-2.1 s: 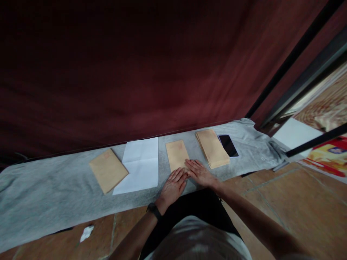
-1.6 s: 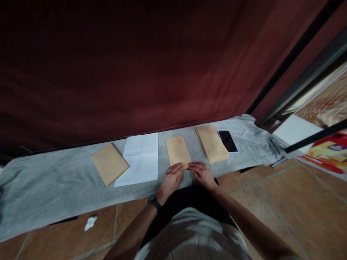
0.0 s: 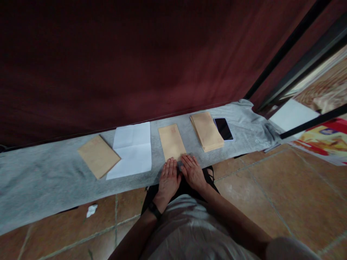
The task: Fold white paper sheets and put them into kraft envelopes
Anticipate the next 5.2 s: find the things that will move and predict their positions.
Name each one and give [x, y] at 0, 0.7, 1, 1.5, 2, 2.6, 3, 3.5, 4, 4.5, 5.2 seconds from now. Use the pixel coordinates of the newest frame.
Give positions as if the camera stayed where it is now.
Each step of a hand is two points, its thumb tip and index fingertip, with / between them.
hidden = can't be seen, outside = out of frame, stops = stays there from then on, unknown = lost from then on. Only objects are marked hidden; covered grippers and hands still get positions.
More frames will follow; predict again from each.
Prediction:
kraft envelope: [172, 142] [173, 143] [173, 143] [173, 143] [173, 144] [183, 135] [175, 144] [174, 142] [175, 148] [173, 139] [175, 142]
left hand: [177, 174]/[177, 161] [181, 173]/[179, 160] [184, 171]/[183, 158] [175, 171]/[175, 162] [170, 159]/[164, 152] [179, 157]/[175, 151] [174, 159]/[169, 151] [172, 154]/[172, 148] [180, 135]/[180, 128] [185, 150]/[186, 141] [184, 174]/[185, 162]
right hand: [181, 169]/[179, 160] [187, 167]/[184, 157] [188, 166]/[184, 158] [180, 172]/[178, 161] [178, 167]/[177, 160] [188, 152]/[188, 154] [181, 162]/[179, 165] [182, 169]/[178, 159] [181, 169]/[177, 158] stops

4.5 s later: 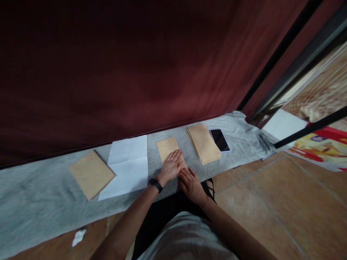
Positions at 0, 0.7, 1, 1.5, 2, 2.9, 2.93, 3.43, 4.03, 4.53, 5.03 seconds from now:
left hand: [182, 163]/[183, 154] [182, 190]/[183, 176] [180, 190]/[180, 178] [181, 189]/[178, 175] [181, 189]/[177, 176] [181, 157]/[178, 148] [180, 155]/[178, 146] [181, 177]/[182, 165] [174, 196]/[173, 180] [170, 181]/[170, 172] [170, 175]/[167, 170]
right hand: [181, 183]/[176, 174] [181, 182]/[176, 173] [176, 179]/[173, 170] [172, 163]/[170, 154] [171, 157]/[173, 147] [182, 187]/[178, 175] [182, 187]/[178, 175] [185, 184]/[178, 174] [187, 183]/[182, 172] [185, 178]/[184, 167] unknown

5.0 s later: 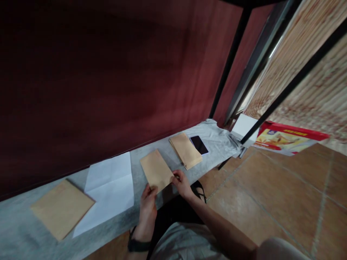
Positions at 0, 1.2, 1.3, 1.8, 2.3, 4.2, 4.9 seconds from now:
kraft envelope: [157, 170] [186, 149] [186, 149] [179, 153] stops
white paper sheet: [108, 189] [108, 189] [108, 189] [108, 189] [108, 191] [161, 179] [146, 143]
left hand: [157, 187]/[153, 182] [167, 189]/[166, 186] [166, 189]/[165, 187] [142, 194]/[138, 188] [132, 200]/[132, 198] unknown

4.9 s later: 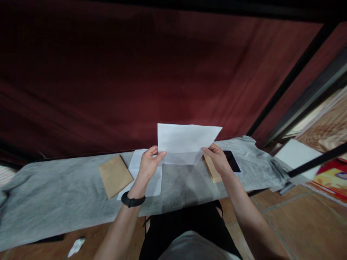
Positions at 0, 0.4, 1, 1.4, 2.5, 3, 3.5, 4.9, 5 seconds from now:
white paper sheet: [185, 143] [183, 175] [185, 187] [185, 186] [184, 175] [184, 181] [184, 174] [182, 171] [182, 172]
left hand: [166, 153]/[165, 152] [164, 185]/[173, 180] [194, 178]/[193, 169] [179, 169]/[179, 162] [171, 189]/[171, 190] [172, 200]/[178, 193] [173, 187]/[173, 185] [170, 174]/[165, 171] [170, 174]/[166, 170]
right hand: [202, 150]/[201, 148] [201, 186]/[197, 180] [204, 197]/[195, 189] [203, 197]/[195, 189] [203, 187]/[201, 183] [201, 191]/[197, 188] [200, 184]/[199, 183] [185, 177]/[187, 167] [185, 178]/[188, 167]

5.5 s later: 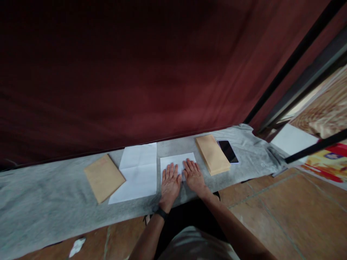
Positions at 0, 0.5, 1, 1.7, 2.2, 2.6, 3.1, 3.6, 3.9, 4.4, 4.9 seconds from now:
white paper sheet: [178, 166] [179, 167] [180, 167] [178, 158] [177, 170] [179, 170] [178, 169] [179, 167] [180, 170] [181, 169] [186, 178]
left hand: [179, 176]/[178, 166] [179, 177]/[177, 167] [182, 177]/[178, 166] [170, 174]/[158, 166] [173, 174]/[173, 171] unknown
right hand: [185, 171]/[183, 163] [180, 168]/[178, 160] [185, 157]/[184, 153] [193, 154]/[193, 155] [191, 175]/[188, 169] [185, 182]/[182, 172] [182, 184]/[180, 173] [182, 186]/[180, 174] [182, 184]/[180, 174] [181, 185]/[180, 174] [203, 173]/[200, 163]

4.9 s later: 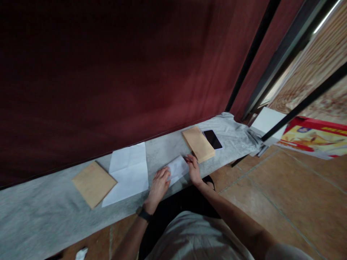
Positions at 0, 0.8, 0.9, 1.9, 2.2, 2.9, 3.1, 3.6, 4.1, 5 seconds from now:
white paper sheet: [175, 170] [173, 169] [173, 169] [164, 157] [172, 170] [172, 169] [172, 170] [172, 169] [172, 170] [169, 167]
left hand: [168, 181]/[172, 178] [172, 176]/[169, 167] [173, 176]/[169, 166] [156, 167]/[158, 166] [161, 184]/[168, 179] [172, 180]/[166, 169] [170, 180]/[164, 170] [172, 176]/[166, 167] [171, 177]/[163, 168] [161, 173]/[149, 166]
right hand: [190, 163]/[187, 154] [173, 174]/[171, 165] [174, 174]/[171, 165] [176, 156]/[172, 156] [185, 177]/[178, 176] [178, 177]/[176, 167] [181, 174]/[179, 164] [176, 177]/[173, 168] [180, 172]/[178, 163] [175, 159]/[172, 160]

